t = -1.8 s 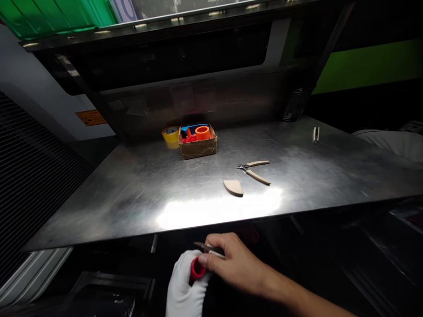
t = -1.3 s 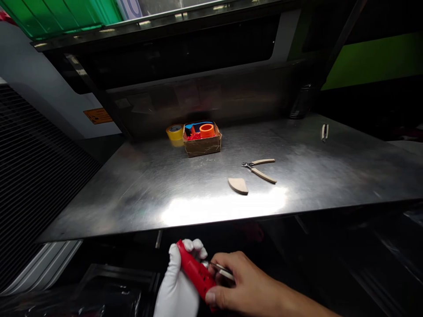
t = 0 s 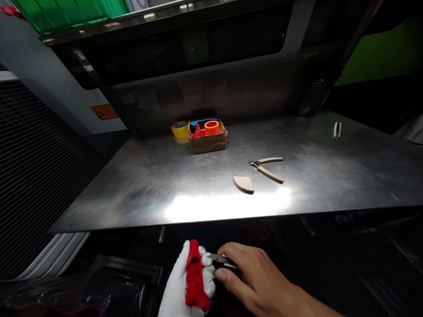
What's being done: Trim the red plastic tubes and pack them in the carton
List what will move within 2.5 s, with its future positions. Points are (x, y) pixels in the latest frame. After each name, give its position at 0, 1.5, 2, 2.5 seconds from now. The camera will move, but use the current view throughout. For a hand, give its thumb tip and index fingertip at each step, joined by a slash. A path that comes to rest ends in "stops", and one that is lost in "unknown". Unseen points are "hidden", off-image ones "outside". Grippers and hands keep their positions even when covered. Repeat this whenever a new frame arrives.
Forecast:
white utility knife: (223, 261) (213, 295) (206, 300) (207, 280)
cream wedge-shaped scraper: (243, 183) (193, 287) (193, 289) (198, 269)
right hand: (219, 271)/(222, 273) (214, 287)/(203, 281) (217, 284)/(207, 273) (215, 282)/(210, 272)

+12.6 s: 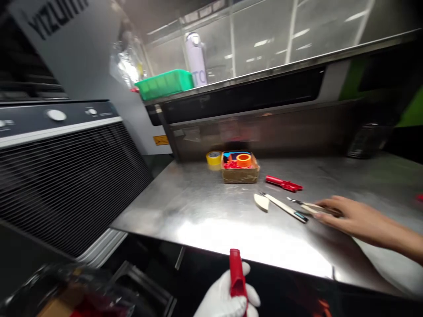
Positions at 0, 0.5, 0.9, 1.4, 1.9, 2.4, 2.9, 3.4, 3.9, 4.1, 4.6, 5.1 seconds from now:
red plastic tube: (237, 280) (228, 288) (219, 292) (225, 287) (231, 287) (231, 288) (232, 285) (232, 285) (228, 281) (228, 283) (229, 282) (228, 279)
beige-handled cutting pliers: hidden hidden hidden (250, 303) (243, 296) hidden hidden hidden (237, 291) stops
left hand: (248, 299)/(251, 271) outside/(238, 280) (228, 308)/(226, 273) (225, 283)/(227, 262) (235, 286)/(237, 266) (238, 290)/(234, 264) (239, 285)/(233, 258) (237, 288)/(233, 263) (235, 284)/(231, 259) (234, 283)/(229, 258) (235, 284)/(230, 256) (230, 279)/(231, 259)

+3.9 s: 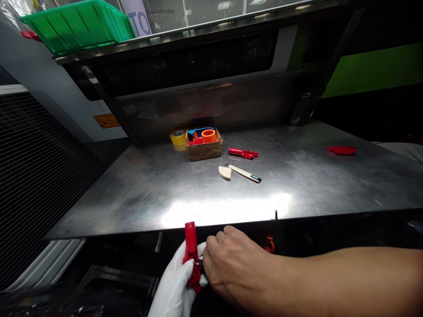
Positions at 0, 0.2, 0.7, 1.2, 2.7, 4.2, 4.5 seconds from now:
red plastic tube: (192, 256) (192, 257) (194, 256) (193, 253) (192, 254) hidden (176, 192)
beige-handled cutting pliers: (201, 262) (201, 262) (202, 261) (202, 260) hidden (223, 156) (224, 132)
right hand: (216, 278)/(220, 275) (215, 271)/(215, 258) (214, 279)/(216, 262) (219, 275)/(220, 268) (211, 273)/(208, 256) (226, 159)/(230, 156) (223, 135)/(228, 132)

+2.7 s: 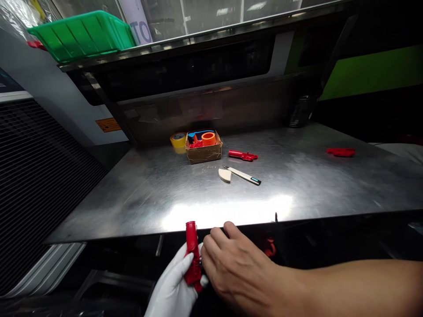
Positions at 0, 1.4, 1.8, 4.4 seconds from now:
red plastic tube: (193, 256) hidden (177, 198) (223, 186)
red plastic tube: (243, 156) (243, 156) (243, 156) (211, 254)
beige-handled cutting pliers: hidden (222, 159) (224, 135) (231, 203)
right hand: (211, 275)/(209, 258) (225, 161)/(229, 159) (223, 138)/(228, 134) (234, 224)/(230, 210)

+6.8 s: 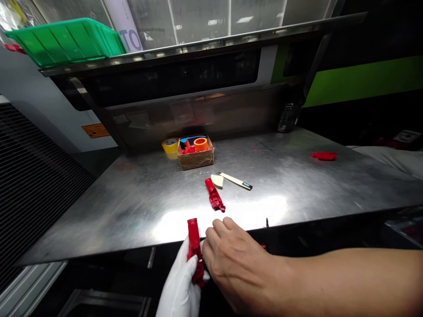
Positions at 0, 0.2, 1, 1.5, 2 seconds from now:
right hand: (219, 276)/(215, 256) (216, 264)/(214, 262) (220, 273)/(212, 254) (215, 253)/(211, 251) (215, 262)/(209, 251)

